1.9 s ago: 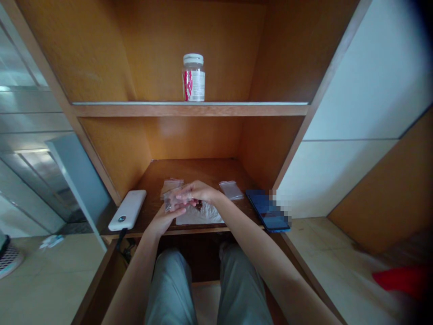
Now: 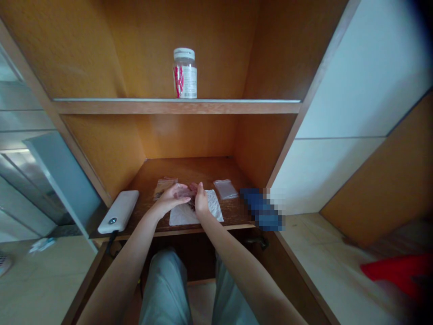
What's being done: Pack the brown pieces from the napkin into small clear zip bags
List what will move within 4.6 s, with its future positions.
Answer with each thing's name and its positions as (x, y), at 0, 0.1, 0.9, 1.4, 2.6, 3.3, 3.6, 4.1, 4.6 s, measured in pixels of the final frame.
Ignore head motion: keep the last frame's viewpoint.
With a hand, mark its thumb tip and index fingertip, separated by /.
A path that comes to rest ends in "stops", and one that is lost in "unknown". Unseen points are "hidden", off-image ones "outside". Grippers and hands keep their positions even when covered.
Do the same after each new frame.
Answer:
small clear zip bag: (181, 192) (181, 192) (180, 190) (185, 183) (187, 184) (189, 187) (189, 190) (183, 199) (182, 201)
left hand: (189, 200)/(188, 189) (189, 199)/(189, 188) (181, 194)/(179, 184) (178, 191)/(180, 184) (175, 191)/(179, 190) (178, 192)/(181, 197) stops
right hand: (201, 184)/(190, 183) (202, 184)/(191, 183) (197, 185)/(192, 185) (199, 180)/(198, 182) (199, 182)/(197, 184) (200, 181)/(200, 185) (200, 181)/(200, 187) (192, 188)/(193, 195) (191, 190)/(194, 195)

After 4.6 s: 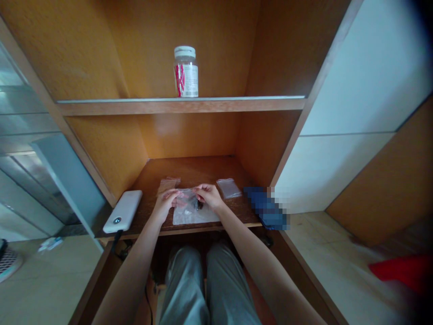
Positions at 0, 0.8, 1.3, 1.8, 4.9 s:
small clear zip bag: (185, 200) (186, 205) (187, 206) (188, 204) (230, 188)
small clear zip bag: (168, 185) (168, 185) (168, 185) (168, 185) (157, 176)
left hand: (180, 192)/(183, 193) (187, 197)/(188, 197) (188, 198)/(187, 197) (183, 193)/(184, 194) (147, 179)/(148, 178)
right hand: (194, 189)/(197, 194) (189, 196)/(189, 197) (189, 199)/(188, 198) (192, 192)/(191, 193) (224, 183)/(219, 178)

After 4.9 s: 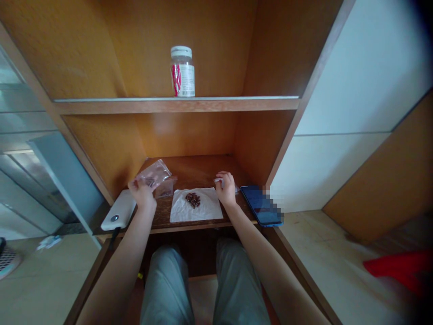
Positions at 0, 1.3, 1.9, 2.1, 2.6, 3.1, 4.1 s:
small clear zip bag: (154, 175) (182, 201) (182, 202) (182, 202) (185, 199) (179, 193) (176, 195)
left hand: (144, 178)/(145, 177) (180, 189)/(181, 189) (181, 193)/(182, 193) (181, 195)/(182, 195) (181, 196)/(181, 200) (176, 192)/(176, 194) (183, 203)/(181, 186)
right hand: (220, 182)/(216, 177) (186, 194)/(181, 193) (182, 194)/(183, 201) (182, 194)/(185, 203) (190, 190)/(191, 192) (187, 191)/(183, 191) (183, 195)/(181, 198)

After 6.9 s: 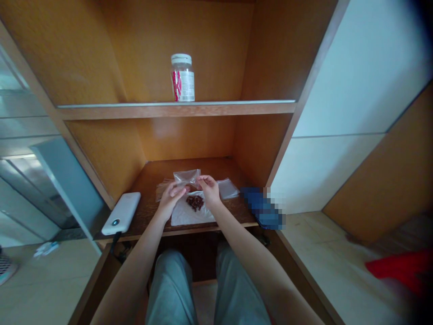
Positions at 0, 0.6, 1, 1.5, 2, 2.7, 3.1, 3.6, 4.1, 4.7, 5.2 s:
small clear zip bag: (187, 179) (193, 182) (192, 182) (193, 188) (191, 187) (188, 200) (188, 203) (188, 207) (187, 205) (188, 201) (197, 189)
left hand: (186, 190)/(184, 183) (187, 194)/(186, 197) (186, 195)/(186, 198) (189, 197)/(187, 193) (186, 194)/(184, 188) (181, 190)/(183, 193) (185, 194)/(186, 196) (188, 197)/(189, 199) (185, 194)/(186, 195) (181, 192)/(182, 192) (177, 189)/(177, 188)
right hand: (200, 178)/(200, 180) (205, 180)/(204, 183) (205, 181)/(205, 184) (203, 182)/(201, 181) (203, 183)/(202, 185) (196, 189)/(199, 193) (194, 191)/(197, 195) (190, 196)/(191, 198) (193, 193)/(192, 195) (195, 190)/(193, 191) (204, 182)/(202, 181)

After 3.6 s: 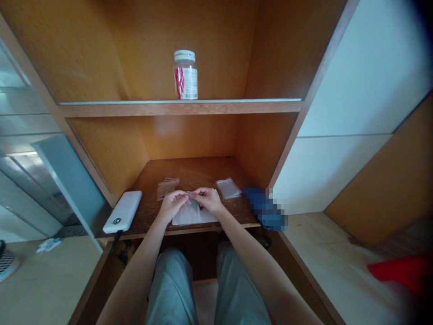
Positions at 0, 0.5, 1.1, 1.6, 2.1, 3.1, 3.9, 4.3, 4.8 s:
small clear zip bag: (189, 207) (188, 204) (189, 201) (199, 188) (209, 188) (223, 186) stops
small clear zip bag: (168, 187) (168, 187) (168, 187) (168, 187) (168, 187) (168, 187) (166, 190) (171, 197) (173, 203)
left hand: (189, 196)/(190, 198) (186, 193)/(187, 194) (182, 191)/(184, 191) (178, 188)/(178, 187) (177, 190)/(178, 188) (171, 196)/(171, 191) (167, 198)/(159, 183) (172, 205)/(171, 198) (174, 200)/(173, 200)
right hand: (192, 196)/(192, 198) (194, 193)/(193, 195) (196, 189)/(195, 191) (205, 181)/(204, 181) unknown

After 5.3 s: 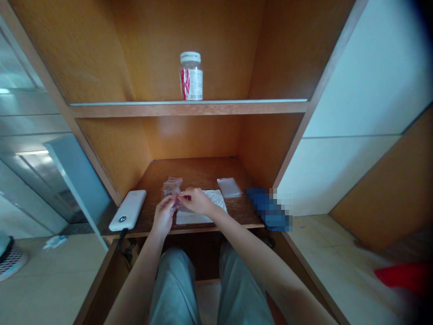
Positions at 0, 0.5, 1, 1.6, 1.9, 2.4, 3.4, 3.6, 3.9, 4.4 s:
small clear zip bag: (178, 202) (179, 201) (178, 197) (182, 196) (183, 195) (181, 197) (179, 201) (177, 199) (176, 199) (186, 195)
left hand: (176, 199)/(177, 199) (178, 201)/(178, 202) (176, 200)/(177, 202) (176, 199)/(176, 199) (176, 199)/(175, 194) (178, 200)/(176, 194) (182, 204)/(180, 192) (179, 202)/(179, 193) (179, 201)/(178, 193) (191, 198)/(190, 191)
right hand: (181, 198)/(179, 204) (181, 199)/(181, 204) (185, 192)/(185, 189) (185, 188)/(190, 194) (187, 193)/(183, 192) (185, 190)/(183, 194) (183, 203)/(179, 202) (189, 195)/(189, 201) (214, 173)/(206, 176) (216, 181)/(205, 179)

